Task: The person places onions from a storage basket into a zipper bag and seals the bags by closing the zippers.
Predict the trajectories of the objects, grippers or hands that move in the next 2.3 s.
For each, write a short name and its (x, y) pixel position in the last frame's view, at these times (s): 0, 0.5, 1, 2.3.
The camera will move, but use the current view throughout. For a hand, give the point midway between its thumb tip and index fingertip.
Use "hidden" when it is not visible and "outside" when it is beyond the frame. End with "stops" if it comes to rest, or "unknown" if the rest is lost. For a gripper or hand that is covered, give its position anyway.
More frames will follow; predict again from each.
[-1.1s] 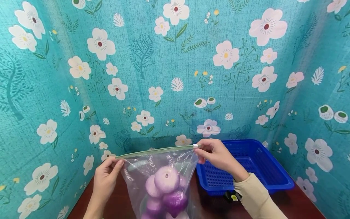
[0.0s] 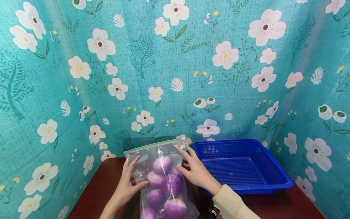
clear zipper bag of purple onions: (162, 181) (159, 183) (157, 187) hidden
right hand: (180, 157) (174, 171) (173, 182) unknown

